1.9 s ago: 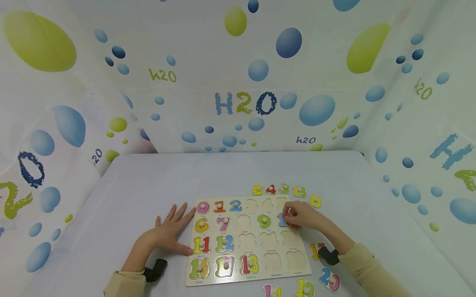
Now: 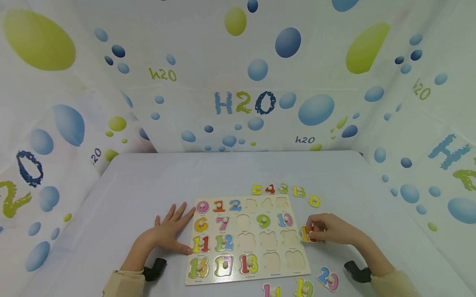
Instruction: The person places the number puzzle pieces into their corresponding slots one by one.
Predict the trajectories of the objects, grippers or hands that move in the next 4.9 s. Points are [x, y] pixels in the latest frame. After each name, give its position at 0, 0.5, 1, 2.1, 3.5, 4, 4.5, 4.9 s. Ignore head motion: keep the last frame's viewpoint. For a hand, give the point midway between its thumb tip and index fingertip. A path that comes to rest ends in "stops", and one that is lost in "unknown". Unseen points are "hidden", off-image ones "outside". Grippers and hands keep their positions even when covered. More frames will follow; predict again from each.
orange and red number 15 piece: [308, 234] [290, 238] stops
blue and pink number 20 piece: [328, 279] [328, 279] [328, 279] [327, 279] [294, 259] stops
yellow and green number 19 piece: [303, 288] [303, 288] [303, 288] [303, 288] [303, 288] [303, 288] [302, 289] [299, 279]
right hand: [302, 237] [285, 238] [283, 238] [319, 282] [287, 261] [291, 272] [295, 293] [291, 281]

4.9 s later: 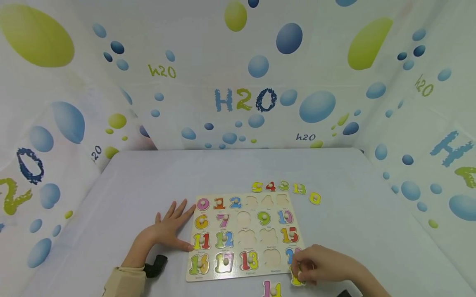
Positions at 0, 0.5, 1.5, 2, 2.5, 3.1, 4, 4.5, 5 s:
yellow and green number 19 piece: [299, 276] [275, 256] stops
pink and yellow number 14 piece: [272, 290] [272, 290] [272, 290] [268, 289] [268, 236] stops
yellow and green number 13 piece: [300, 189] [300, 189] [300, 189] [300, 189] [300, 189] [300, 189] [298, 189] [296, 191] [272, 199]
right hand: [291, 278] [267, 259] [265, 277] [262, 296] [263, 238] [262, 237] [292, 186] [289, 190] [265, 201]

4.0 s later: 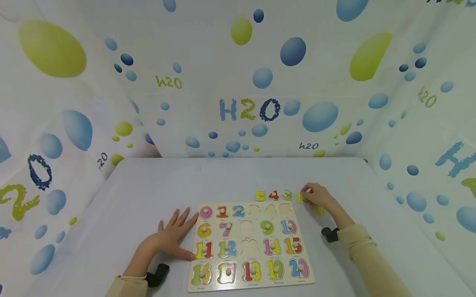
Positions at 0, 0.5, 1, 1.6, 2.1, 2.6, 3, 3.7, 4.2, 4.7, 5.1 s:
yellow and green number 13 piece: [302, 197] [300, 200] [275, 207] [251, 247] stops
yellow number 8 piece: [318, 210] [318, 210] [318, 210] [318, 210] [318, 210] [318, 210] [318, 210] [318, 208] [301, 205] [254, 216] [245, 228]
right hand: [295, 194] [292, 198] [269, 209] [246, 246] [243, 246] [241, 247] [248, 230] [311, 206] [294, 203] [248, 216] [241, 226]

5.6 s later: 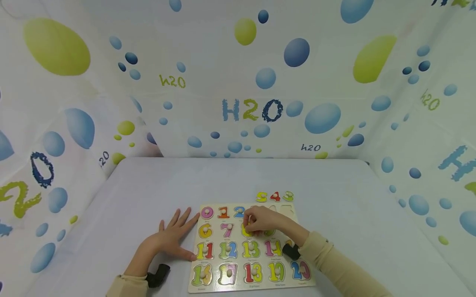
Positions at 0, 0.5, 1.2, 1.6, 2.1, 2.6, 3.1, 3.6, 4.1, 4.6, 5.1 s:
green number 3 piece: [289, 196] [289, 196] [288, 196] [288, 197] [261, 206] [255, 213] stops
red number 4 piece: [275, 196] [275, 196] [275, 196] [275, 196] [275, 196] [275, 196] [275, 197] [274, 198] [274, 198] [272, 213] [271, 213]
right hand: [240, 229] [244, 220] [281, 194] [282, 194] [256, 203] [247, 211] [261, 196] [266, 197] [267, 197] [265, 210] [263, 213]

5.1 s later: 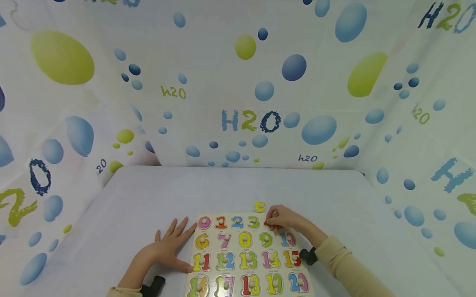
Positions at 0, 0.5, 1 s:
right hand: [261, 222] [257, 207] [255, 205]

